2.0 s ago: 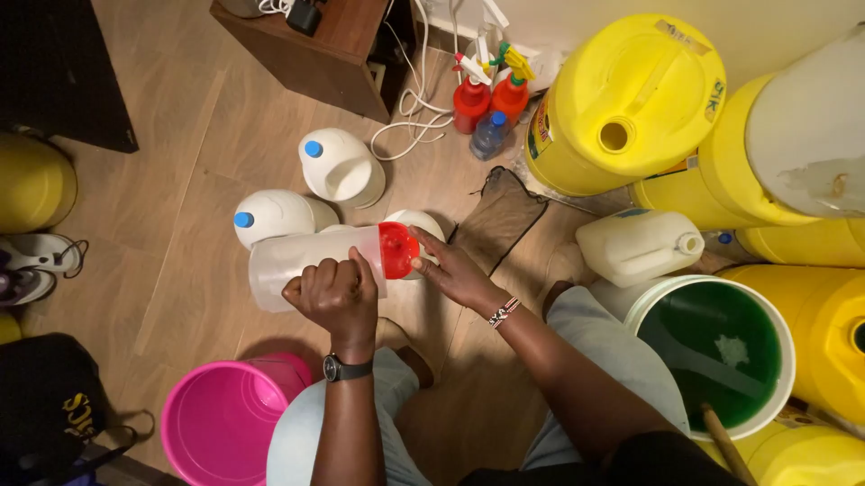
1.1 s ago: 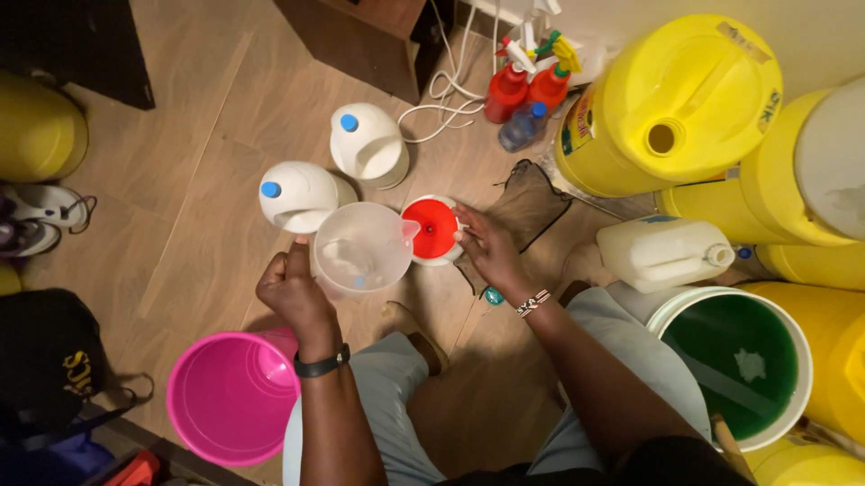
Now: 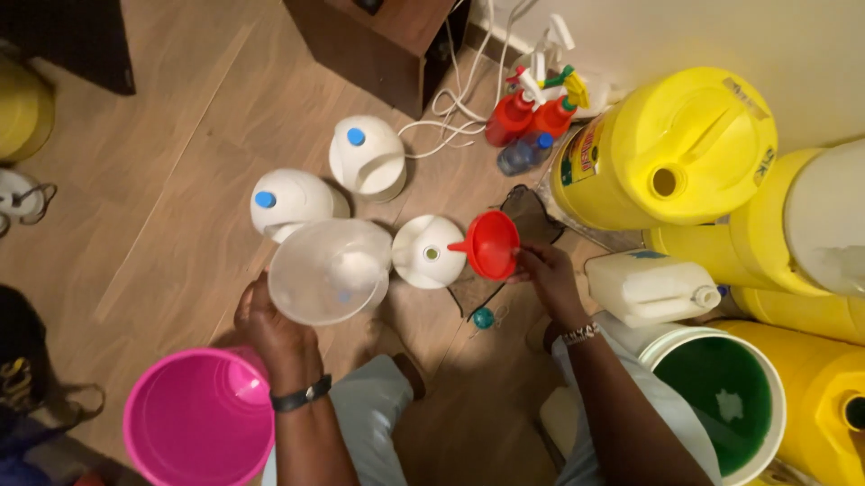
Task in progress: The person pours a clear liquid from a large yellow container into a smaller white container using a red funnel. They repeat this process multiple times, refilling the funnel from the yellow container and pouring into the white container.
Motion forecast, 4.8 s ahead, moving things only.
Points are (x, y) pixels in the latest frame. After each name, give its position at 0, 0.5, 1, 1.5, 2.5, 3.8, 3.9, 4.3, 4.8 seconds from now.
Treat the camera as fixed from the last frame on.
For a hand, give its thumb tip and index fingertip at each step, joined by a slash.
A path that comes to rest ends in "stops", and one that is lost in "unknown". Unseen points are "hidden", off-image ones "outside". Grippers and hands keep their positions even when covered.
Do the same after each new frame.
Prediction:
clear plastic measuring jug: (331, 271) (336, 264) (367, 277) (592, 310) (551, 315) (482, 335) (482, 335) (487, 336) (521, 314)
red funnel: (491, 244) (473, 253) (448, 246) (432, 270) stops
large yellow jerrycan: (668, 149) (668, 149) (668, 149) (668, 149) (646, 200) (565, 246) (564, 243) (564, 245) (594, 226)
left hand: (271, 266)/(277, 294) (284, 266)/(288, 279) (303, 271)/(305, 295) (557, 292)/(535, 325) (529, 287)/(519, 311) (466, 298)/(458, 307) (465, 302)/(454, 309) (467, 304)/(454, 307) (488, 296)/(480, 291)
right hand: (517, 249)/(517, 247) (502, 255)/(498, 251) (497, 249)/(493, 235) (720, 155)/(718, 130) (664, 232)/(670, 228) (523, 320)/(531, 314) (522, 319)/(531, 313) (523, 311)/(534, 307) (565, 276)/(579, 270)

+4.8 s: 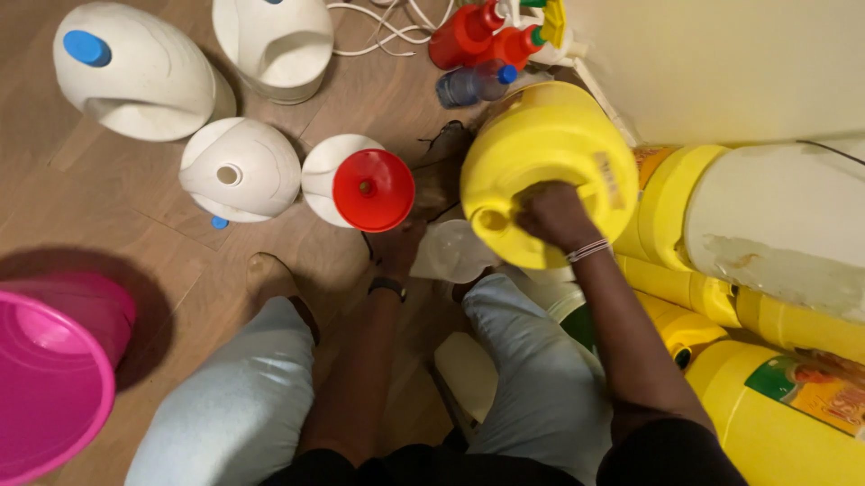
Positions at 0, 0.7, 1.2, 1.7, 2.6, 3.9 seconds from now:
clear plastic measuring jug: (451, 251) (543, 244) (477, 240) (253, 138) (255, 93) (310, 149)
red funnel: (373, 190) (373, 190) (387, 180) (401, 170) (405, 162) (377, 165)
large yellow jerrycan: (549, 173) (605, 116) stops
left hand: (419, 228)/(410, 221) (489, 213)/(483, 236) (367, 188)/(366, 224) (125, 126)/(130, 163) (149, 76)/(146, 108) (217, 83)/(202, 155)
right hand: (519, 220)/(535, 216) (628, 144)/(633, 122) (491, 202)/(495, 186) (448, 178)/(445, 177) (462, 159)/(455, 171) (428, 166)/(442, 147)

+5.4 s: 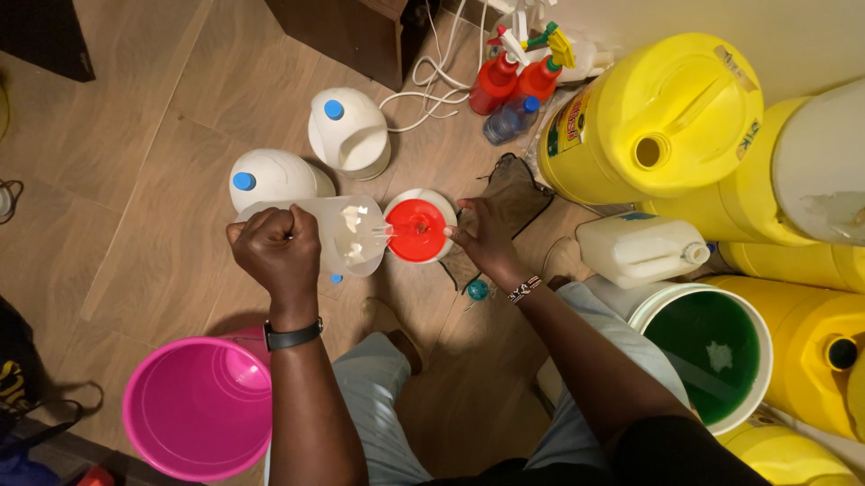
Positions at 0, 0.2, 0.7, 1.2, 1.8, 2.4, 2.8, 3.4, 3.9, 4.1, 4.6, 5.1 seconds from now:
clear plastic measuring jug: (341, 235) (340, 234) (339, 233) (339, 231) (324, 220) (326, 218) (326, 218) (335, 210) (342, 214) (342, 220) (341, 221) (343, 232)
red funnel: (415, 229) (415, 229) (416, 228) (423, 225) (423, 224) (427, 225) (474, 204) (467, 208) (438, 223) (432, 228) (436, 225) (422, 226)
left hand: (292, 211)/(298, 248) (295, 211)/(299, 248) (297, 209)/(301, 249) (268, 212)/(266, 254) (249, 214)/(242, 257) (249, 214)/(248, 256) (248, 214)/(245, 257) (257, 205)/(254, 246) (267, 203)/(263, 246) (272, 205)/(268, 246) (268, 205)/(262, 249) (289, 207)/(292, 250)
right hand: (441, 224)/(457, 202) (440, 223)/(458, 202) (440, 225)/(457, 202) (447, 228)/(455, 206) (449, 223)/(458, 213) (457, 226)/(466, 239) (504, 209)/(502, 223) (496, 209)/(496, 225) (467, 220)/(476, 237) (462, 227)/(470, 239) (466, 226)/(478, 240) (456, 236)/(456, 243)

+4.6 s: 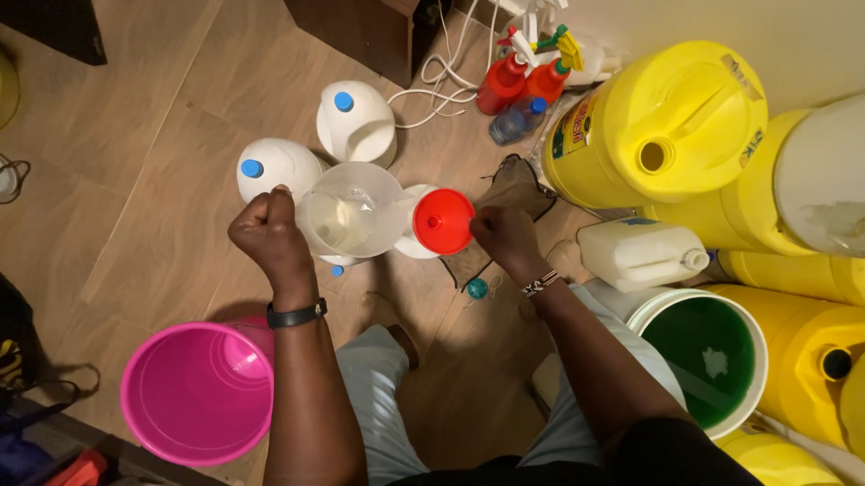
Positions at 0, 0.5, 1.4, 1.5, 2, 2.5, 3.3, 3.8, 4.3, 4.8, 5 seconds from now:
red funnel: (443, 221) (429, 223) stops
left hand: (283, 192)/(275, 234) (301, 195)/(303, 237) (318, 197)/(321, 237) (321, 196)/(324, 236) (323, 197)/(329, 236) (322, 196)/(325, 237) (283, 194)/(294, 234) (275, 197)/(281, 240) stops
right hand: (473, 223)/(484, 238) (462, 234)/(462, 241) (449, 231)/(451, 203) (448, 231)/(450, 203) (448, 232)/(449, 203) (449, 229)/(451, 202) (463, 216)/(461, 205) (460, 220)/(461, 218) (459, 221)/(459, 229) (454, 225)/(460, 238) (454, 226)/(463, 243)

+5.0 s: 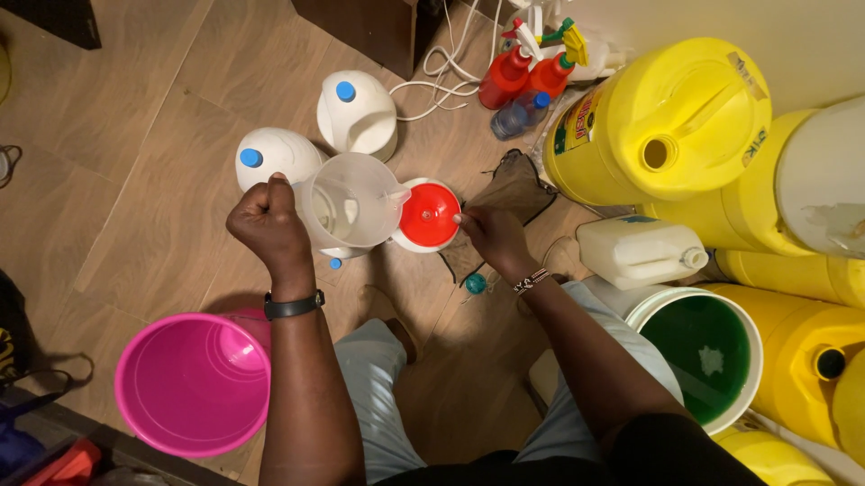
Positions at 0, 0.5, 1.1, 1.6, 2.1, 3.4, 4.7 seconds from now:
red funnel: (430, 215) (429, 215) (474, 201) (475, 203) (464, 208) (428, 216) (431, 213)
left hand: (275, 182)/(277, 228) (275, 183)/(277, 227) (276, 181)/(278, 227) (279, 170)/(280, 215) (284, 168)/(283, 213) (335, 179)/(339, 218) (318, 181)/(317, 222)
right hand: (458, 217)/(466, 235) (457, 217)/(470, 239) (501, 210)/(505, 229) (503, 210)/(502, 229) (492, 214)/(495, 236) (458, 224)/(459, 237) (462, 222)/(464, 238)

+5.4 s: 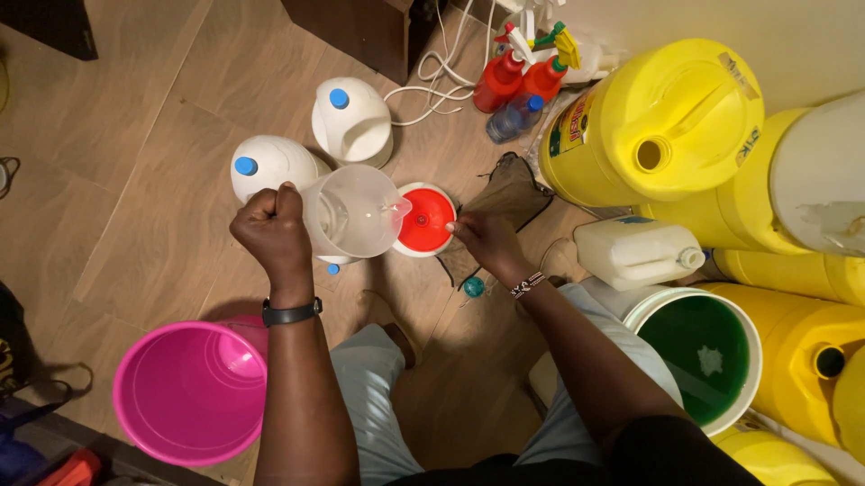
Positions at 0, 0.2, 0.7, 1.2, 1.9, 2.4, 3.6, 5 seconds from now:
clear plastic measuring jug: (353, 212) (352, 212) (345, 208) (346, 212) (344, 219) (333, 211) (345, 182) (333, 177)
red funnel: (424, 219) (425, 219) (461, 210) (467, 215) (423, 220) (420, 221) (421, 218) (527, 178)
left hand: (285, 191)/(286, 233) (282, 190)/(283, 232) (274, 190)/(270, 234) (273, 194)/(270, 236) (312, 190)/(311, 231) (347, 189)/(353, 226) (387, 192)/(387, 224) (256, 168)/(261, 214)
right hand: (450, 226)/(463, 240) (454, 224)/(466, 241) (487, 216)/(494, 232) (494, 221)/(497, 237) (454, 229)/(456, 243) (449, 235)/(451, 235) (446, 235)/(451, 234) (553, 191)/(553, 200)

